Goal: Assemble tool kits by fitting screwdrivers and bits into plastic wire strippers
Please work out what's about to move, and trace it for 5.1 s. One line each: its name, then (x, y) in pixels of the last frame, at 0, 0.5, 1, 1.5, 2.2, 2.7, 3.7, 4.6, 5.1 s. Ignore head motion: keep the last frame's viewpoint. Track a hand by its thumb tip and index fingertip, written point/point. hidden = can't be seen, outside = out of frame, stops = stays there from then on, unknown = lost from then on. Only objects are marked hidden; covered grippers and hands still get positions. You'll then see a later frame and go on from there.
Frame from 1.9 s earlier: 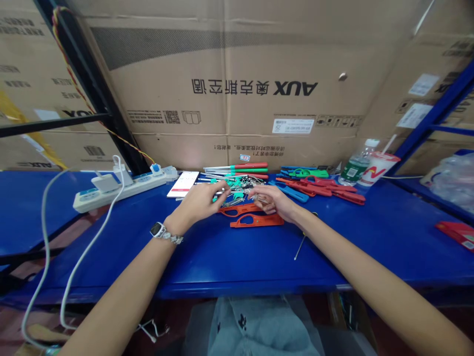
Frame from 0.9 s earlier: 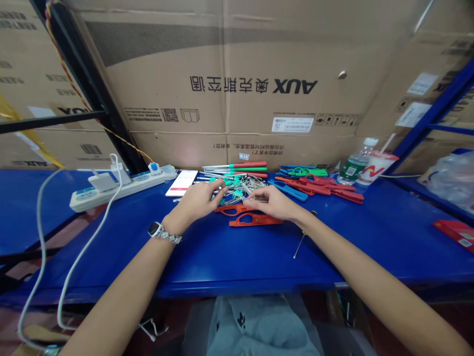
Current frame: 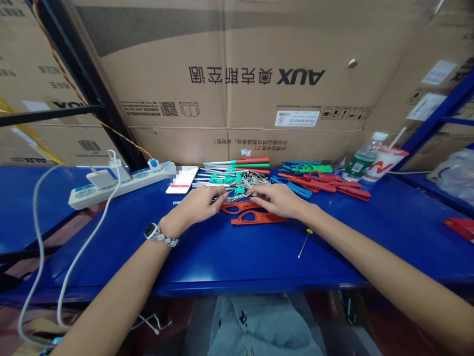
small metal part with thin wire: (241, 198) (241, 200) (246, 189) (245, 199) (242, 194) (243, 198) (245, 200) stops
left hand: (228, 195)/(222, 205) (231, 200)/(229, 205) (244, 202)/(247, 191) (240, 201)/(241, 202) (235, 204)/(240, 195) (238, 202)/(241, 200) (236, 200)/(237, 201) (244, 208)/(249, 207) (245, 209)/(248, 206)
right hand: (252, 200)/(245, 196) (252, 201)/(247, 198) (252, 194)/(249, 187) (254, 201)/(248, 197) (248, 193)/(249, 196) (247, 204)/(243, 191) (255, 202)/(248, 199) (252, 206)/(246, 207) (251, 208)/(246, 209)

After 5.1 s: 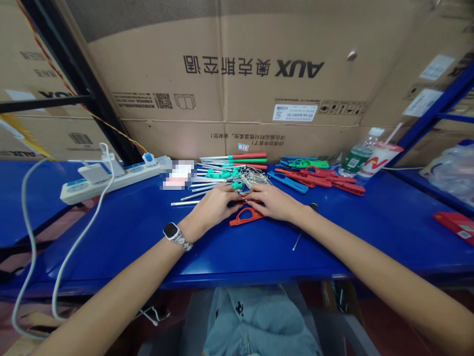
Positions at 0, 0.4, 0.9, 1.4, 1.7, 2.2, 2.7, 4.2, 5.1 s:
left hand: (242, 204)/(245, 201) (242, 204)/(243, 207) (241, 205)/(238, 208) (239, 203)/(239, 208) (239, 203)/(239, 208) (239, 202)/(237, 208) (238, 203)/(240, 204) (238, 202)/(245, 196) (239, 201)/(244, 197)
right hand: (248, 203)/(242, 204) (249, 206)/(244, 203) (246, 210)/(242, 202) (250, 192)/(244, 190) (252, 194)/(248, 194) (250, 194)/(250, 194) (245, 192)/(246, 193) (249, 198)/(242, 197) (250, 198)/(240, 195)

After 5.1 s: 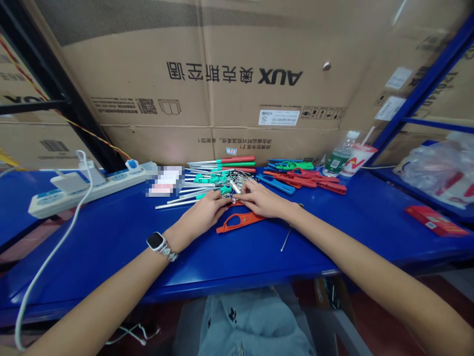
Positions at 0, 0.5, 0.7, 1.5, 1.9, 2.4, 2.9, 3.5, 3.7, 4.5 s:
thin silver metal shaft: hidden hidden hidden hidden hidden hidden (209, 206) (219, 202) hidden hidden
left hand: (228, 206)/(233, 202) (227, 206)/(233, 203) (228, 206)/(237, 199) (230, 206)/(237, 203) (229, 207)/(235, 195) (229, 207)/(232, 195) (212, 211)/(217, 202) (221, 202)/(221, 203) (221, 203)/(223, 205) (221, 203)/(225, 205)
right hand: (239, 202)/(230, 200) (239, 206)/(230, 196) (240, 205)/(230, 196) (246, 208)/(239, 200) (245, 209)/(240, 202) (230, 205)/(230, 205) (234, 208)/(234, 206) (234, 209)/(235, 205) (236, 211)/(236, 204) (227, 203)/(227, 205)

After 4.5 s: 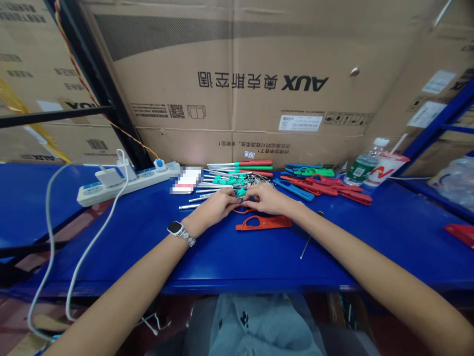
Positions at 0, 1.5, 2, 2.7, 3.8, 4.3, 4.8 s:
left hand: (239, 204)/(242, 206) (230, 211)/(233, 213) (229, 209)/(233, 211) (230, 209)/(232, 213) (223, 204)/(229, 202) (225, 204)/(230, 205) (223, 206)/(234, 204)
right hand: (244, 204)/(244, 206) (249, 204)/(248, 209) (253, 209)/(251, 213) (247, 205)/(250, 207) stops

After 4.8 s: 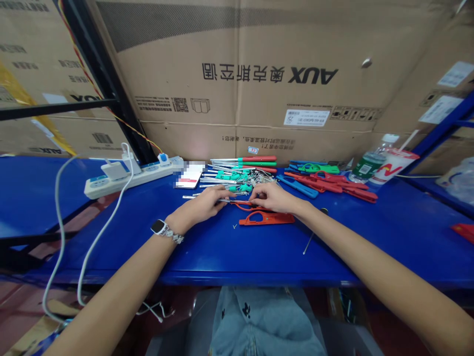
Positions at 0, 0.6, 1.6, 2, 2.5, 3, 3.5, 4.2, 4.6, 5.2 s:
orange-red plastic handle shell (base half): (252, 205) (252, 205) (251, 206) (252, 205) (256, 205) (261, 205) (261, 205) (261, 205) (261, 205) (256, 205)
small green plastic insert: hidden hidden hidden hidden hidden (245, 186) (257, 191) (265, 192) (259, 189) (249, 200)
left hand: (226, 200)/(237, 199) (233, 202)/(236, 202) (227, 202)/(235, 203) (231, 202)/(234, 208) (228, 203)/(238, 197) (240, 182)/(246, 184) (256, 196)/(256, 189) (264, 199)/(266, 191) (256, 185)/(256, 189) (248, 197)/(249, 199)
right hand: (250, 202)/(251, 205) (250, 202)/(251, 205) (251, 201)/(251, 205) (254, 201)/(252, 206) (256, 198)/(254, 201) (248, 189)/(249, 189) (258, 189)/(260, 196) (265, 177)/(270, 198) (261, 182)/(266, 200) (261, 199)/(264, 199)

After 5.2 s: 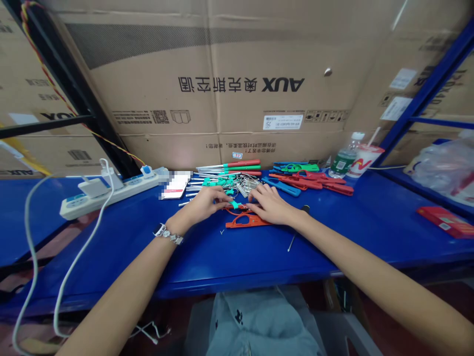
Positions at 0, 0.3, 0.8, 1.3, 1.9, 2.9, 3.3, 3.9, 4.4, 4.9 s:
left hand: (233, 202)/(235, 204) (233, 204)/(236, 207) (234, 204)/(238, 208) (235, 207)/(234, 204) (231, 213)/(233, 215) (231, 211)/(230, 216) (231, 211)/(231, 216) (230, 210)/(231, 213) (241, 213)/(237, 209) (250, 220)/(244, 220)
right hand: (248, 203)/(251, 202) (246, 206)/(250, 204) (246, 206)/(249, 205) (246, 205)/(248, 204) (240, 209)/(242, 209) (240, 204)/(238, 204) (240, 204)/(239, 206) (237, 210)/(238, 210) (254, 214)/(250, 212) (251, 219)/(247, 216)

